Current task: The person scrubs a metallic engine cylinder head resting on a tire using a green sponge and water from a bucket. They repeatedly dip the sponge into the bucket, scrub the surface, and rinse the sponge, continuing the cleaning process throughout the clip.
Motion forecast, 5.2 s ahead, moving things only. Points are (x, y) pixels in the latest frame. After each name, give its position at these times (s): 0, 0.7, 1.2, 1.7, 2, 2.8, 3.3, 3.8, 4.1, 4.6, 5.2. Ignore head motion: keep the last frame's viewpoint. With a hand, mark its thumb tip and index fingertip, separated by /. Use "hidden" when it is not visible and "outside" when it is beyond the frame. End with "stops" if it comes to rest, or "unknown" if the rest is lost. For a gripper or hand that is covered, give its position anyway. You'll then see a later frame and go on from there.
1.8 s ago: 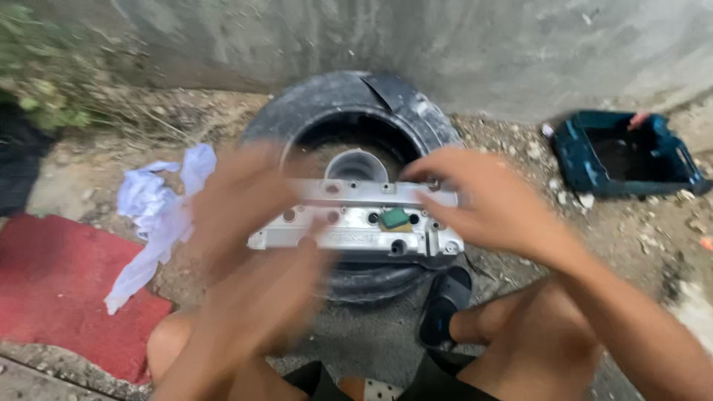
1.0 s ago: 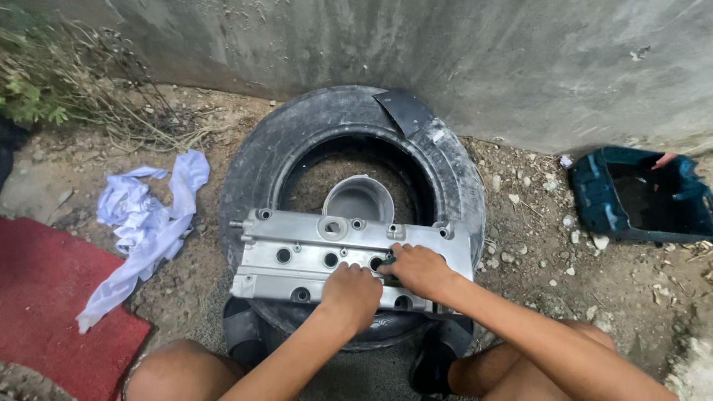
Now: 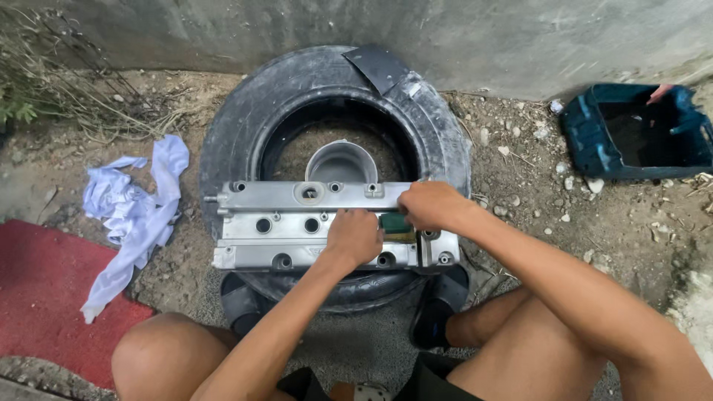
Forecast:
green sponge with dark abrasive sheet: (394, 224) (394, 219) (385, 195) (377, 206) (372, 202) (378, 192) (378, 201) (389, 204) (402, 176) (440, 125) (470, 98)
left hand: (381, 235)/(367, 233) (386, 226)/(383, 227) (357, 201)/(355, 198) (352, 203)/(352, 199) (354, 208)/(362, 189) (365, 198)/(357, 186) (361, 198)/(358, 184) (377, 214)/(372, 188) (376, 196)/(377, 172) (334, 141)/(330, 129) (329, 156)/(332, 147)
right hand: (411, 223)/(407, 212) (408, 230)/(406, 213) (397, 204)/(407, 184) (385, 227)/(389, 205) (381, 226)/(385, 199) (401, 195)/(394, 176) (398, 206)/(394, 185) (401, 223)/(404, 196) (411, 205)/(417, 177) (430, 161)/(444, 136) (458, 134)/(469, 113)

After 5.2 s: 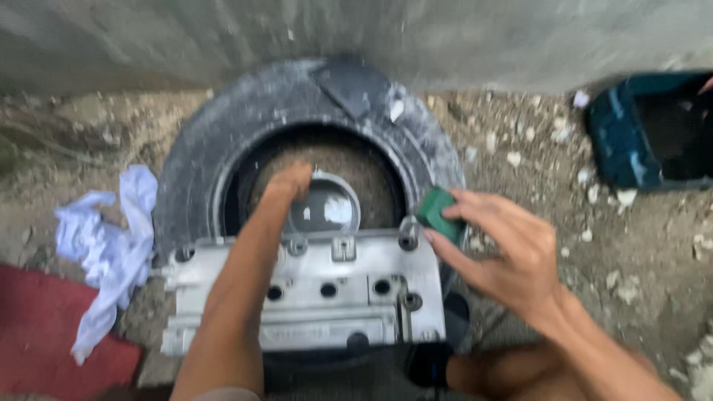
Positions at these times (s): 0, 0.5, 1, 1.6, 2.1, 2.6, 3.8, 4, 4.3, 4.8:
green sponge with dark abrasive sheet: (439, 214) (433, 209) (446, 215) (298, 273) outside (146, 392) (98, 350) (88, 342) (218, 251) (348, 239)
small gray plastic bucket: (324, 205) (319, 163) (222, 159) (22, 349) (104, 379) (124, 374) (73, 357) (70, 342) (85, 319) (95, 313)
left hand: (305, 191)/(309, 179) (275, 148)/(276, 137) (142, 125)/(138, 121) outside (41, 377)/(18, 373) (65, 383)/(60, 370) outside (1, 347)/outside (23, 321)/(8, 306) (20, 319)/(15, 295)
right hand: (432, 234)/(444, 210) (424, 232)/(438, 203) (434, 230)/(450, 204) (287, 284)/(297, 251) outside/(127, 397) outside/(151, 382) (126, 336)/(124, 328) (91, 360)/(89, 336) (211, 253)/(213, 240) (344, 235)/(345, 230)

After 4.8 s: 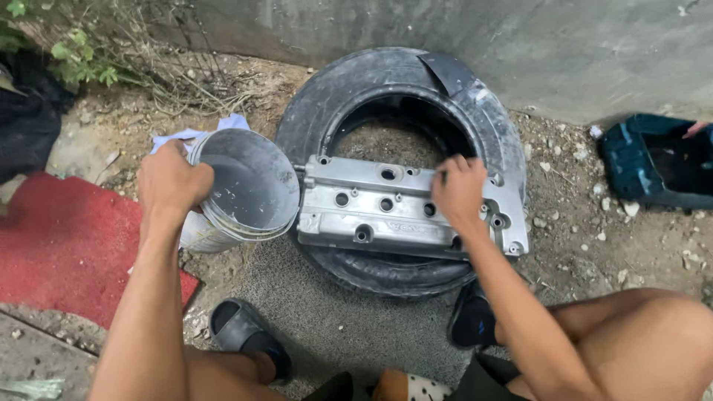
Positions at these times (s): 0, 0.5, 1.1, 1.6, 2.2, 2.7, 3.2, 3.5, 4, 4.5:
green sponge with dark abrasive sheet: (440, 178) (446, 182) (404, 203) (422, 203) stops
small gray plastic bucket: (241, 189) (245, 193) (247, 183) (257, 184) (234, 182) (243, 175) (250, 185) (250, 182) (240, 176) (244, 174)
left hand: (194, 172)/(185, 158) (199, 173)/(190, 150) (204, 166)/(192, 151) (211, 166)/(203, 151) (186, 162)/(177, 152) (188, 156)/(182, 140) (198, 168)/(191, 159) (200, 164)/(192, 159) (192, 157)/(181, 145) (195, 151)/(187, 147)
right hand: (441, 172)/(443, 168) (440, 183)/(444, 170) (390, 195)/(397, 178) (227, 195)/(229, 208) (409, 195)/(412, 166) (471, 184)/(505, 176) (246, 187)/(258, 190) (240, 174)/(244, 184) (395, 187)/(400, 158) (485, 216)/(499, 188)

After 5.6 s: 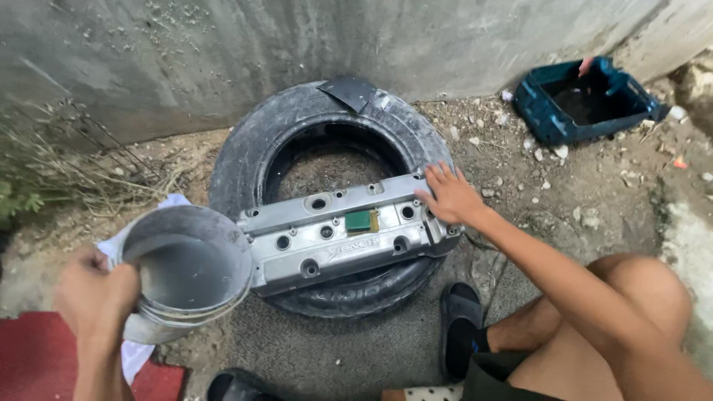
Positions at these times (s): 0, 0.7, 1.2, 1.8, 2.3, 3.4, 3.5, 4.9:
small gray plastic bucket: (184, 271) (192, 269) (187, 280) (181, 273) (181, 272) (152, 291) (145, 288) (183, 268)
left hand: (124, 270)/(112, 272) (130, 267)/(121, 259) (121, 284)/(115, 281) (108, 280)/(101, 271) (125, 270)/(112, 254) (82, 295)/(70, 289) (72, 293)/(61, 275) (105, 274)/(99, 269)
right hand: (416, 194)/(427, 167) (377, 265)/(404, 227) (326, 297)/(328, 254) (282, 301)/(285, 259) (176, 285)/(185, 281) (351, 275)/(342, 239) (387, 263)/(384, 227) (284, 267)/(276, 247)

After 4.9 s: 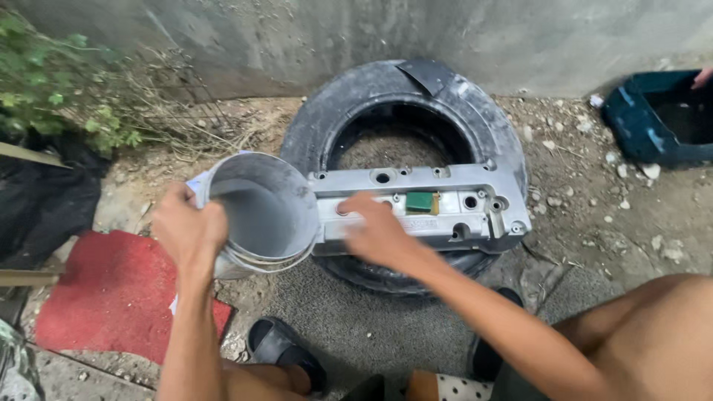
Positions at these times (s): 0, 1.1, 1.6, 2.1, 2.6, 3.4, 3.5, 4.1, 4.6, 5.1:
small gray plastic bucket: (260, 215) (254, 212) (266, 208) (266, 211) (272, 209) (249, 214) (247, 215) (209, 216) (183, 198) (230, 232)
left hand: (200, 206)/(195, 201) (206, 205)/(203, 202) (212, 203)/(209, 206) (211, 202)/(210, 203) (225, 197)/(219, 193) (211, 202)/(204, 209) (211, 202)/(204, 207) (166, 205)/(164, 217) (132, 187)/(126, 193) (218, 241)/(207, 233)
right hand: (348, 232)/(343, 212) (282, 193)/(286, 198) (256, 203)/(256, 217) (444, 173)/(452, 173) (271, 219)/(275, 216) (493, 179)/(501, 156) (496, 190)/(504, 166) (508, 229)/(510, 206) (513, 184)/(510, 175) (453, 185)/(465, 188)

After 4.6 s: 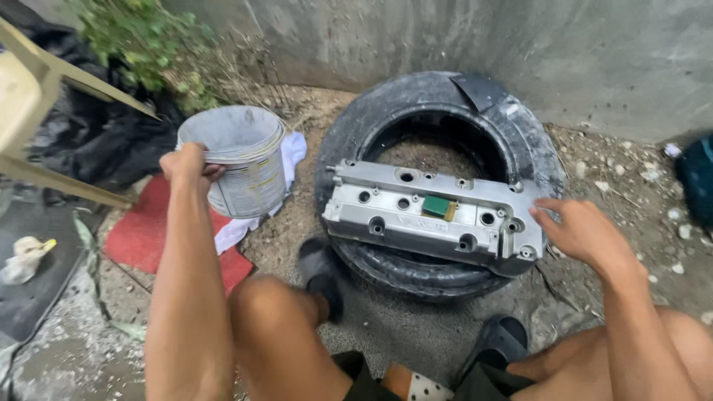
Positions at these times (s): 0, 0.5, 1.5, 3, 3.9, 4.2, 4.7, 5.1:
green sponge with dark abrasive sheet: (437, 206) (437, 206) (438, 210) (644, 127) (616, 139) (613, 139) (612, 145) (620, 148)
small gray plastic bucket: (235, 159) (268, 199) (264, 237) stops
left hand: (200, 142)/(195, 147) (257, 205)/(250, 197) (277, 234)/(274, 236) (510, 123)/(511, 107) (513, 105)/(497, 132) (508, 116)/(503, 134) (509, 116)/(510, 132) (523, 128)/(531, 131)
right hand: (535, 212)/(536, 204) (479, 203)/(491, 209) (452, 217)/(463, 215) (608, 163)/(619, 133) (596, 178)/(583, 142) (593, 173)/(580, 143) (593, 178)/(576, 148) (599, 181)/(582, 149)

